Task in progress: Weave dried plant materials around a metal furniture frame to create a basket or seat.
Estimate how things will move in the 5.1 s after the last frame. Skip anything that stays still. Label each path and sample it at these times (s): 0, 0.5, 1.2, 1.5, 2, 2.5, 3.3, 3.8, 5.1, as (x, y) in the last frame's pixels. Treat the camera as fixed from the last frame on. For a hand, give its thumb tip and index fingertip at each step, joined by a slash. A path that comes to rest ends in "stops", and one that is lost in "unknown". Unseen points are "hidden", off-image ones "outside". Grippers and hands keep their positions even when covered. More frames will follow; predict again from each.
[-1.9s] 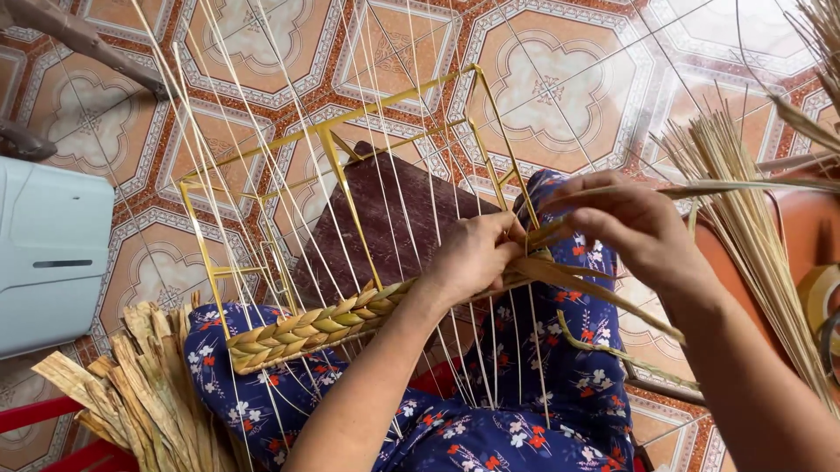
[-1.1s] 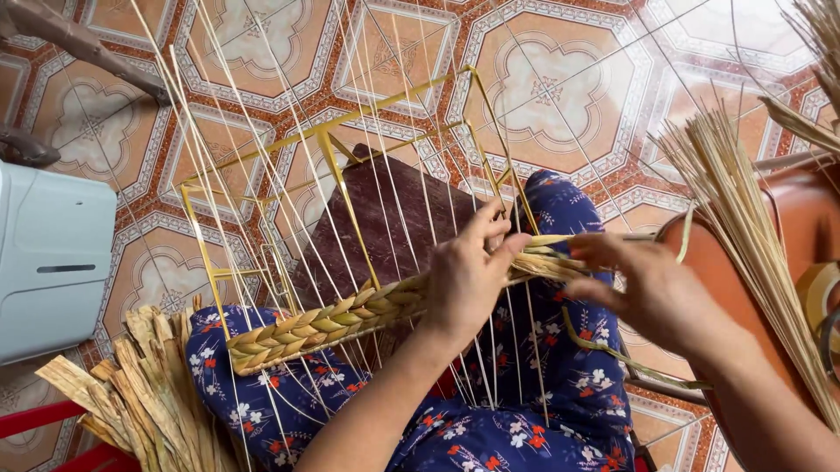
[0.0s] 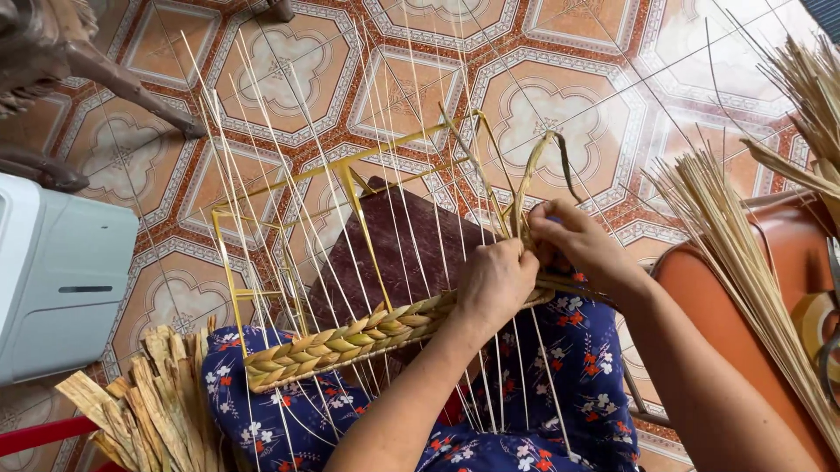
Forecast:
tied bundle of thin reeds: (738, 269) (738, 269) (738, 269) (738, 269) (738, 269) (748, 220) (718, 316) (698, 328) (746, 279)
single thin reed: hidden hidden hidden hidden hidden hidden hidden (640, 266) (419, 394)
left hand: (530, 250)/(523, 267) (518, 252)/(524, 253) (502, 251)/(500, 248) (502, 252)/(499, 247) (501, 255)/(494, 248) (497, 253)/(491, 220) (573, 217)/(569, 199) (566, 191)/(557, 186) (217, 302)/(232, 299)
right hand: (533, 230)/(534, 224) (583, 241)/(578, 236) (590, 222)/(580, 231) (614, 206)/(605, 202) (647, 155)/(639, 162) (721, 229)/(733, 194) (721, 333)/(786, 310) (708, 350)/(774, 324) (584, 300)/(568, 275)

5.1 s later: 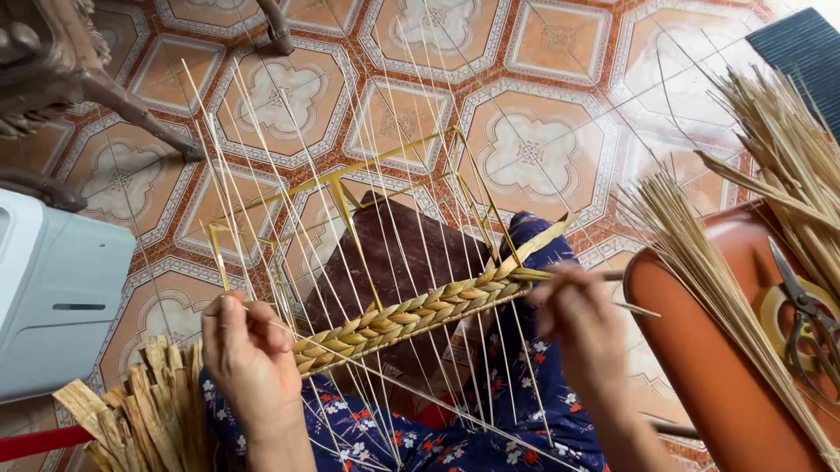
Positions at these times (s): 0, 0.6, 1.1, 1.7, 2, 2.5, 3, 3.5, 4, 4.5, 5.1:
single thin reed: (413, 391) (435, 466) (432, 358) (413, 288) (460, 271) (669, 251) hidden hidden hidden hidden hidden
left hand: (224, 301)/(238, 299) (368, 279)/(380, 284) (395, 282)/(411, 276) (292, 255)/(302, 247) (341, 237)/(351, 229) (523, 296)/(518, 270) (534, 294)/(533, 265) (519, 251)/(541, 221) (537, 261)/(528, 251) (527, 239)/(516, 247) (495, 247)/(491, 250)
right hand: (565, 300)/(550, 278) (465, 379)/(452, 403) (431, 406)/(429, 440) (502, 316)/(500, 308) (577, 282)/(573, 268) (757, 251)/(756, 250) (553, 233)/(559, 233) (534, 260)/(534, 258) (551, 255)/(549, 245) (544, 266)/(534, 256) (529, 265)/(521, 253)

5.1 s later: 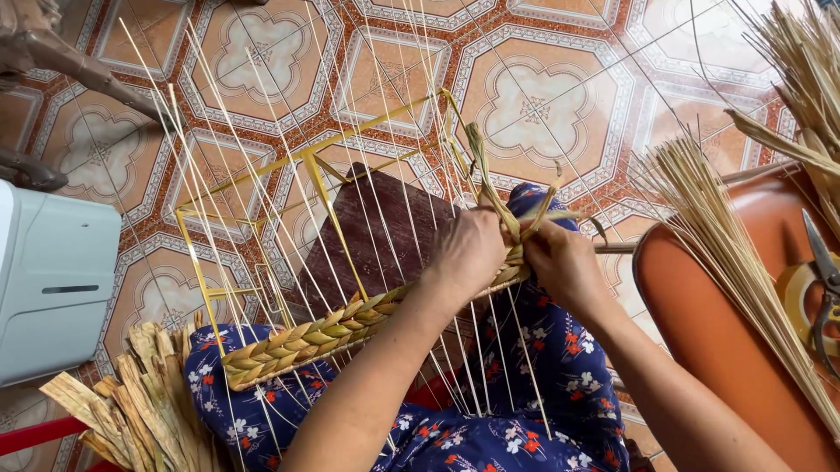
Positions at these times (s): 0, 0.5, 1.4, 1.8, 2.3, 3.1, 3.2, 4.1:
left hand: (490, 227)/(486, 229) (495, 224)/(488, 194) (438, 328)/(451, 336) (460, 349)/(474, 357) (478, 225)/(478, 234) (486, 207)/(487, 220) (469, 194)/(487, 218) (298, 244)/(283, 153)
right hand: (526, 245)/(518, 232) (520, 250)/(506, 229) (532, 238)/(511, 217) (494, 246)/(488, 237) (507, 232)/(505, 220) (508, 230)/(511, 230) (503, 230)/(503, 233) (491, 237)/(488, 229)

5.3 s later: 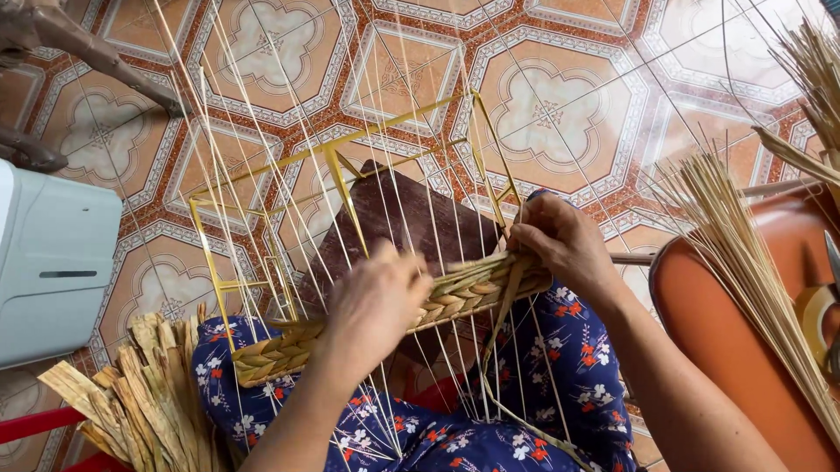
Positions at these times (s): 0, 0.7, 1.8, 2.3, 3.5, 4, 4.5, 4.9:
yellow metal frame with braided weave: (364, 249) (365, 249) (367, 247) (365, 248) (382, 246) (337, 160) (331, 102) (390, 226)
left hand: (438, 280)/(428, 280) (475, 259)/(481, 239) (468, 238)/(488, 242) (468, 281)/(455, 285) (240, 374)/(242, 355) (208, 308)/(216, 293) (181, 257)/(181, 260) (256, 370)/(262, 363)
right hand: (517, 226)/(522, 226) (529, 224)/(524, 210) (503, 247)/(497, 236) (501, 247)/(508, 239) (560, 231)/(546, 209) (555, 169)/(551, 141) (542, 138)/(547, 123) (558, 252)/(546, 244)

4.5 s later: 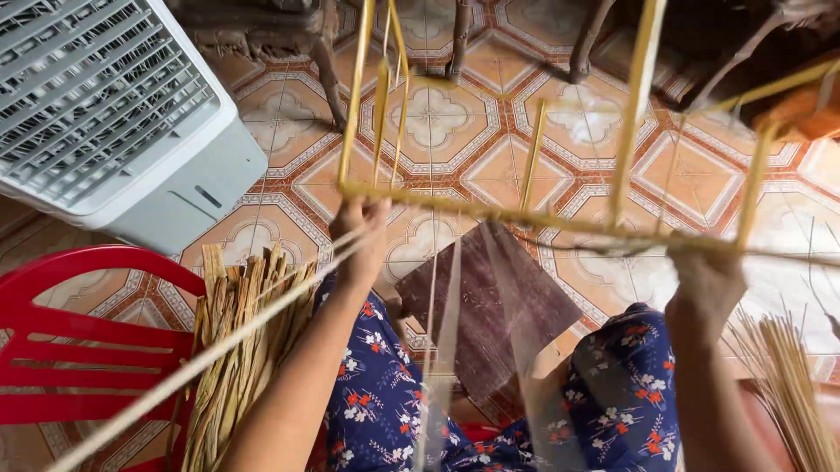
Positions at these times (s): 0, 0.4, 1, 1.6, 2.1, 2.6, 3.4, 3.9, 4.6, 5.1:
yellow metal frame with braided weave: (558, 157) (530, 260) (508, 279) (505, 280) (505, 279) (508, 276) (522, 271) (522, 274) (498, 274) (502, 274)
long flat dried plant strip: hidden hidden hidden hidden hidden hidden (232, 329) (205, 335) (486, 389) (448, 393)
left hand: (383, 200)/(380, 202) (369, 312)/(371, 310) (371, 307)/(373, 314) (370, 305)/(361, 292) (594, 362)/(591, 317) (586, 348)/(578, 345) (255, 286)/(245, 287) (157, 219)/(147, 218) (640, 359)/(643, 332) (613, 354)/(611, 337)
right hand: (683, 255)/(693, 246) (650, 348)/(641, 338) (656, 342)/(651, 336) (670, 348)/(671, 328) (624, 333)/(619, 329) (626, 329)/(622, 326) (647, 327)/(640, 319) (645, 327)/(641, 322) (626, 334)/(630, 332) (637, 375)/(640, 369)

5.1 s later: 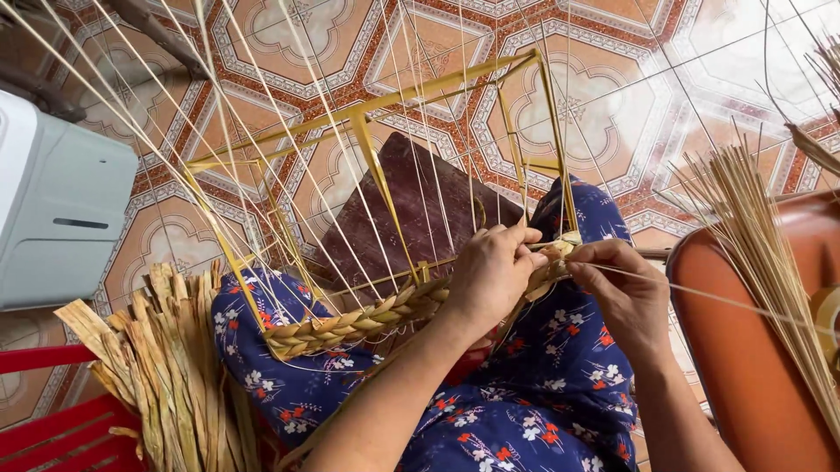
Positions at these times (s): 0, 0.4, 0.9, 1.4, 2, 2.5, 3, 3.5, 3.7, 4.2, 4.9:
long flat dried plant strip: (381, 374) (510, 322) (465, 350) (418, 380) (410, 359) (464, 304) (413, 268) (439, 347) (451, 338) (466, 335) (509, 284)
left hand: (542, 256)/(536, 236) (538, 256)/(526, 251) (502, 274)/(502, 250) (510, 294)/(516, 302) (532, 324)/(540, 337) (457, 319)/(462, 327) (514, 276)/(507, 253) (510, 246)/(518, 239) (533, 214)/(525, 217) (481, 218)/(436, 150) (518, 310)/(486, 280)
right hand: (574, 266)/(576, 258) (547, 242)/(552, 233) (561, 236)/(551, 216) (542, 278)/(522, 233) (545, 272)/(526, 234) (544, 271)/(524, 242) (532, 242)/(532, 234) (539, 235)/(540, 239) (543, 234)/(543, 238) (523, 243)/(520, 245) (520, 232)/(524, 226)

